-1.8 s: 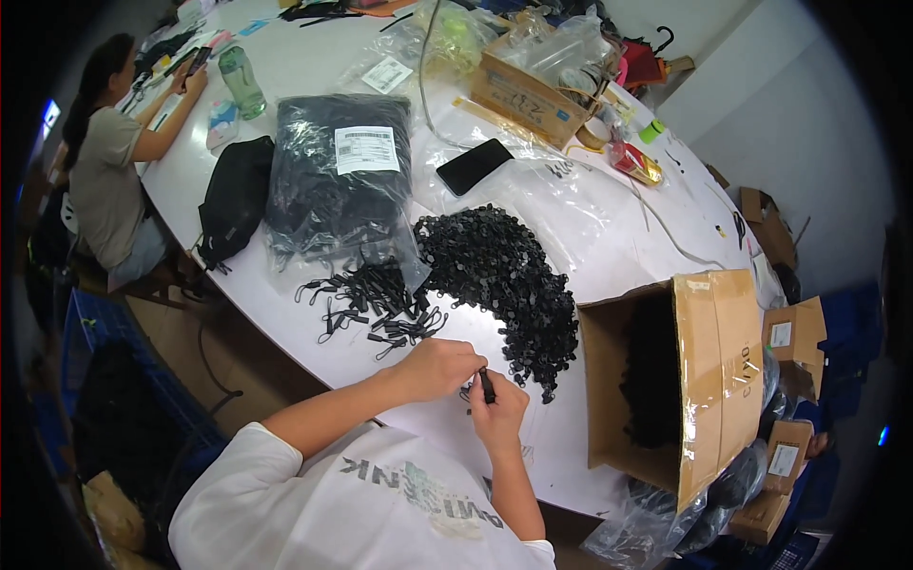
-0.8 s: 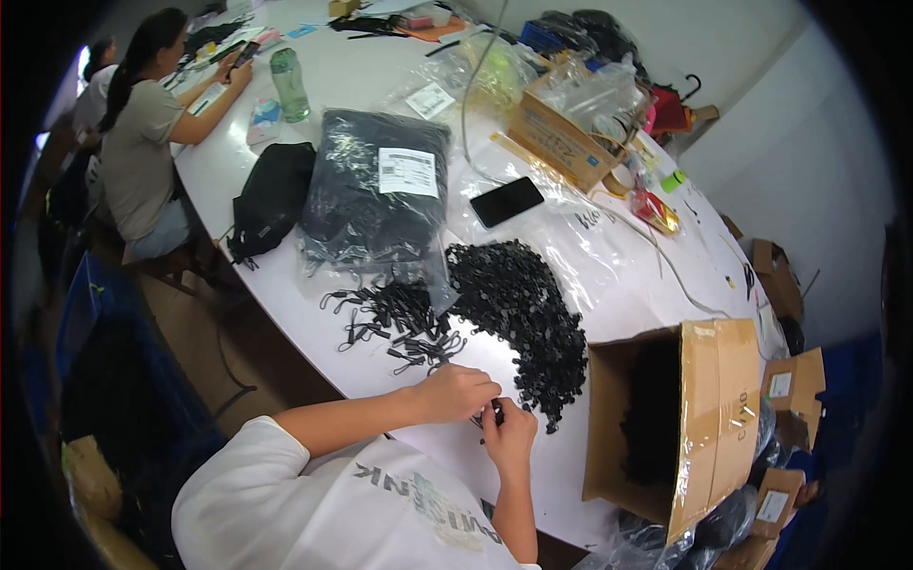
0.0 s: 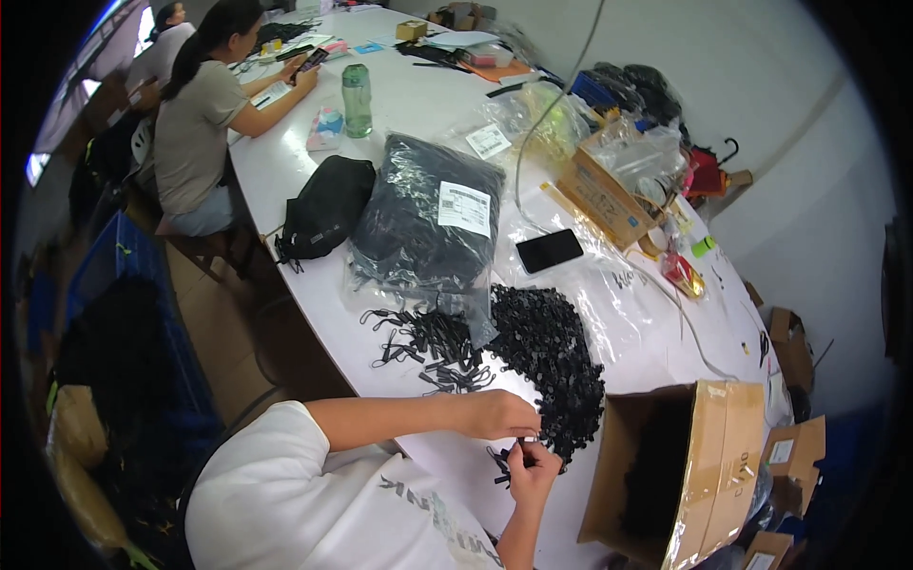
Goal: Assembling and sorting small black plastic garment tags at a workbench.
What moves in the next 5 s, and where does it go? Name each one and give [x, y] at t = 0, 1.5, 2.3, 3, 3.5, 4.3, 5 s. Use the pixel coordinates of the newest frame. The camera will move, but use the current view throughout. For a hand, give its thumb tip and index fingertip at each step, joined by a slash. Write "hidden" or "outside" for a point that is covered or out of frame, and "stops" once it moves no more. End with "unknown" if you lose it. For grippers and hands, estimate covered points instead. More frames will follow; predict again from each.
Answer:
bunch of black corded zipper pulls: [514, 459] [518, 481] [528, 475] hidden hidden hidden [524, 465]
left hand: [526, 441]/[525, 435] [523, 407]/[528, 399] [517, 429]/[517, 430] [505, 432]/[505, 428] [510, 428]/[508, 426] [509, 434]/[503, 429] [524, 423]/[516, 421]
right hand: [517, 444]/[515, 450] [535, 455]/[532, 457] [542, 453]/[540, 451] [535, 451]/[524, 458] [517, 449]/[519, 442] [518, 448]/[518, 443] [524, 452]/[537, 441]

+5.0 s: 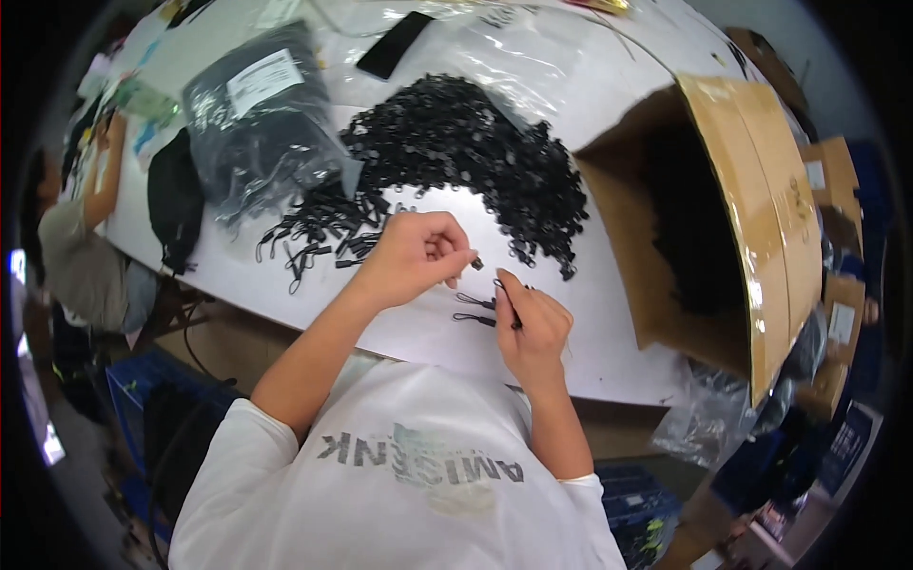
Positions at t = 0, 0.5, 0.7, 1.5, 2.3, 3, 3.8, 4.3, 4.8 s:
bunch of black corded zipper pulls: [509, 308] [490, 302] [482, 300] [453, 291] [453, 281] [454, 273] [543, 319] [560, 329] [606, 298]
small black zipper slider: [476, 264] [466, 268] [462, 270] [447, 277] [455, 282] [448, 255] hidden hidden hidden
left hand: [473, 258]/[464, 261] [472, 275]/[457, 280] [472, 268]/[459, 276] [453, 262]/[460, 265] [448, 281]/[458, 275] [434, 245]/[436, 245] [458, 273]/[441, 275] [505, 240]/[495, 221] [478, 239]/[470, 234]
right hand: [502, 291]/[506, 271] [475, 306]/[479, 296] [471, 307]/[475, 299] [453, 305]/[462, 300] [458, 299]/[466, 294] [449, 285]/[459, 288] [554, 286]/[546, 284] [581, 294]/[571, 298] [600, 281]/[598, 287]

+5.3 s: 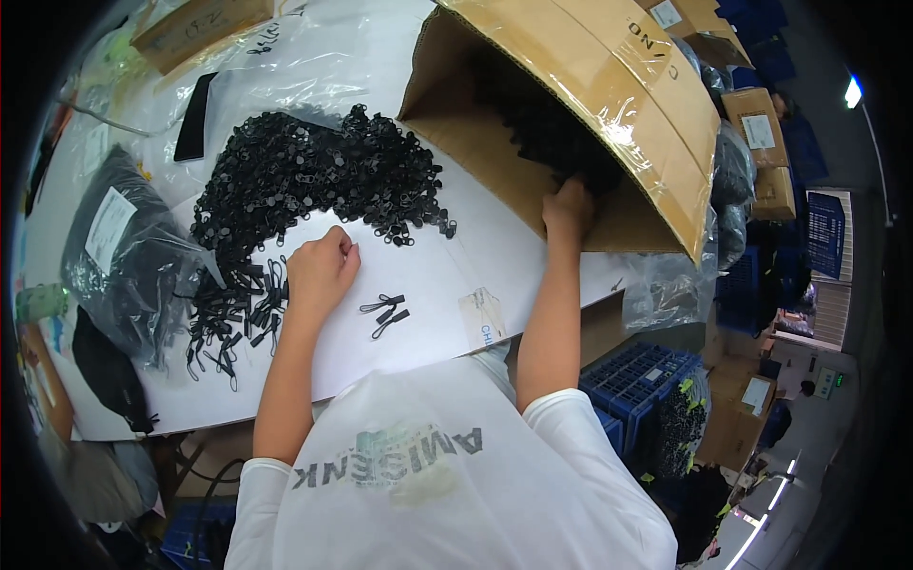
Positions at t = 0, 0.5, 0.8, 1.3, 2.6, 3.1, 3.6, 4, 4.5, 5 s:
bunch of black corded zipper pulls: [484, 244] [467, 262] [404, 301] hidden hidden hidden [347, 269] [354, 305] [365, 294] [374, 294]
small black zipper slider: hidden [356, 249] [360, 261] hidden hidden hidden hidden [335, 290] [345, 274] [361, 285]
left hand: [353, 249]/[344, 252] [349, 248]/[345, 245] [355, 256]/[348, 258] [342, 243]/[339, 247] [355, 242]/[342, 254] [352, 259]/[341, 268] [330, 260]/[330, 277] [332, 275]/[330, 298] [341, 268]/[352, 266] [344, 291]/[348, 277]
right hand: [549, 195]/[568, 188] [476, 208]/[460, 216] [389, 271]/[376, 264] [351, 267]/[358, 271] [364, 278]/[368, 276] [363, 296]/[364, 289] [345, 293]/[348, 288] [343, 304]/[343, 293] [350, 290]/[353, 284] [359, 294]/[370, 295]

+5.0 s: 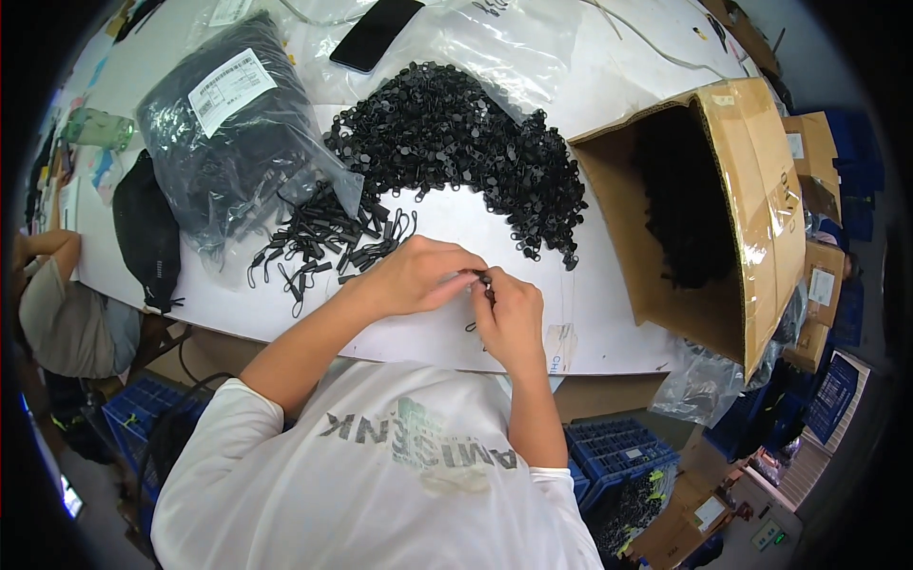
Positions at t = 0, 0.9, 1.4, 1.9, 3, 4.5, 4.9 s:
bunch of black corded zipper pulls: [488, 289] [489, 303] [541, 311] [539, 317] hidden hidden [531, 298]
left hand: [466, 275]/[478, 265] [474, 276]/[467, 274] [449, 224]/[420, 214] [422, 198]/[415, 191] [496, 273]/[503, 267] [476, 317]/[488, 318] [497, 269]/[488, 274]
right hand: [475, 283]/[482, 288] [479, 293]/[484, 299] [561, 275]/[550, 289] [574, 284]/[560, 293] [526, 277]/[521, 265] [498, 332]/[492, 331] [510, 297]/[515, 287]

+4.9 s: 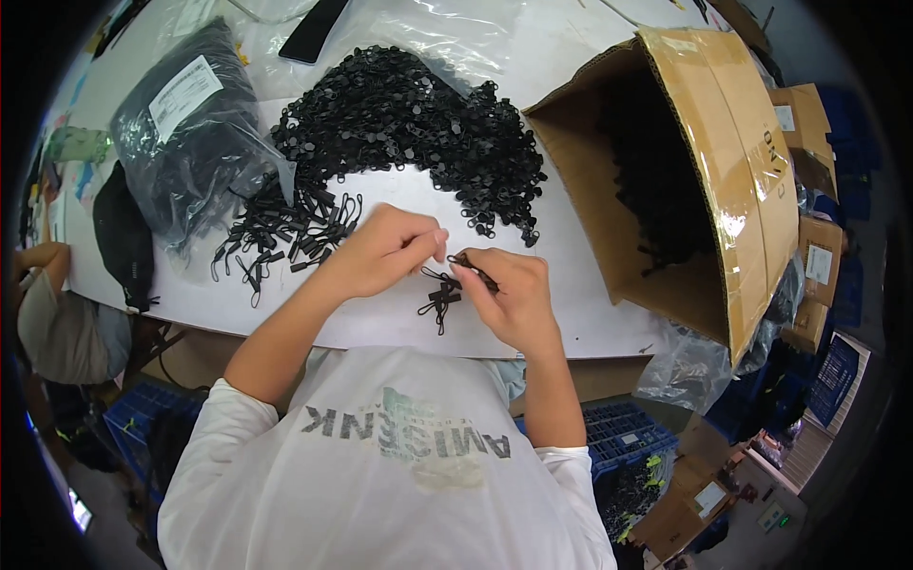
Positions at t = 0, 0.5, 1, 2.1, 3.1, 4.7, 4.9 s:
bunch of black corded zipper pulls: [478, 276] [468, 278] [459, 277] [465, 276] [477, 299] [505, 304] [508, 303]
small black zipper slider: hidden [459, 247] [447, 258] [461, 268] hidden hidden hidden
left hand: [439, 248]/[432, 253] [457, 236]/[450, 252] [434, 256]/[449, 246] [450, 272]/[462, 257] [454, 268]/[451, 260] [425, 183]/[420, 172] [423, 184]/[416, 172]
right hand: [454, 277]/[460, 266] [453, 279]/[469, 280] [443, 272]/[454, 269] [458, 278]/[469, 279] [450, 293]/[463, 300] [523, 271]/[515, 284] [530, 263]/[520, 276]

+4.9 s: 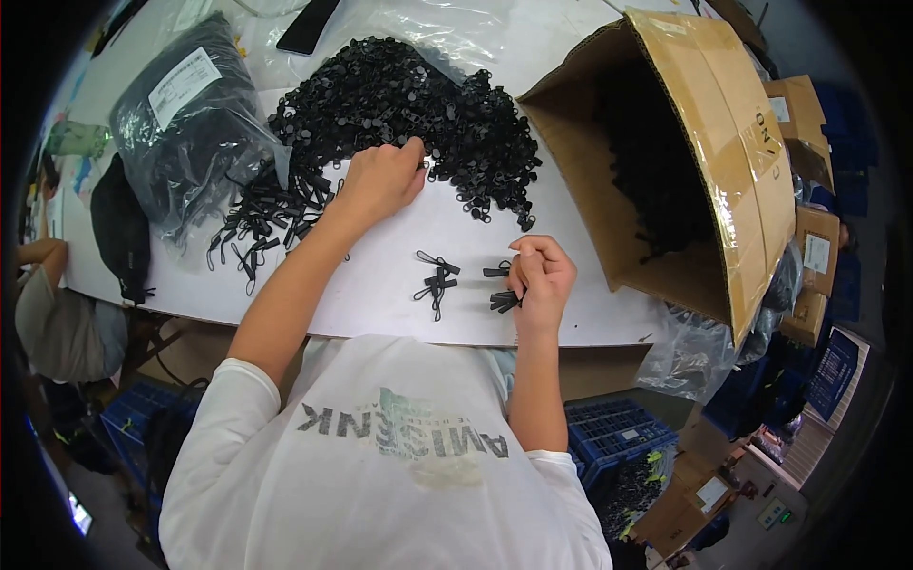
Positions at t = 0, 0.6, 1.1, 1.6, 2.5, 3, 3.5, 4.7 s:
bunch of black corded zipper pulls: [505, 288] [509, 290] [487, 282] [477, 286] [488, 281] hidden hidden hidden
small black zipper slider: hidden [427, 170] [443, 219] [448, 234] [461, 237] [469, 239] hidden [466, 263]
left hand: [419, 171]/[411, 159] [422, 177]/[420, 176] [440, 211]/[433, 214] [444, 226]/[436, 229] [480, 255]/[476, 251] [464, 228]/[453, 230] [457, 254]/[445, 252] [464, 256]/[448, 261]
right hand: [527, 246]/[517, 260] [534, 244]/[530, 241] [478, 257]/[483, 249] [451, 265]/[463, 271] [463, 273]/[479, 271] [474, 261]/[476, 250] [458, 264]/[464, 269] [459, 268]/[472, 256]

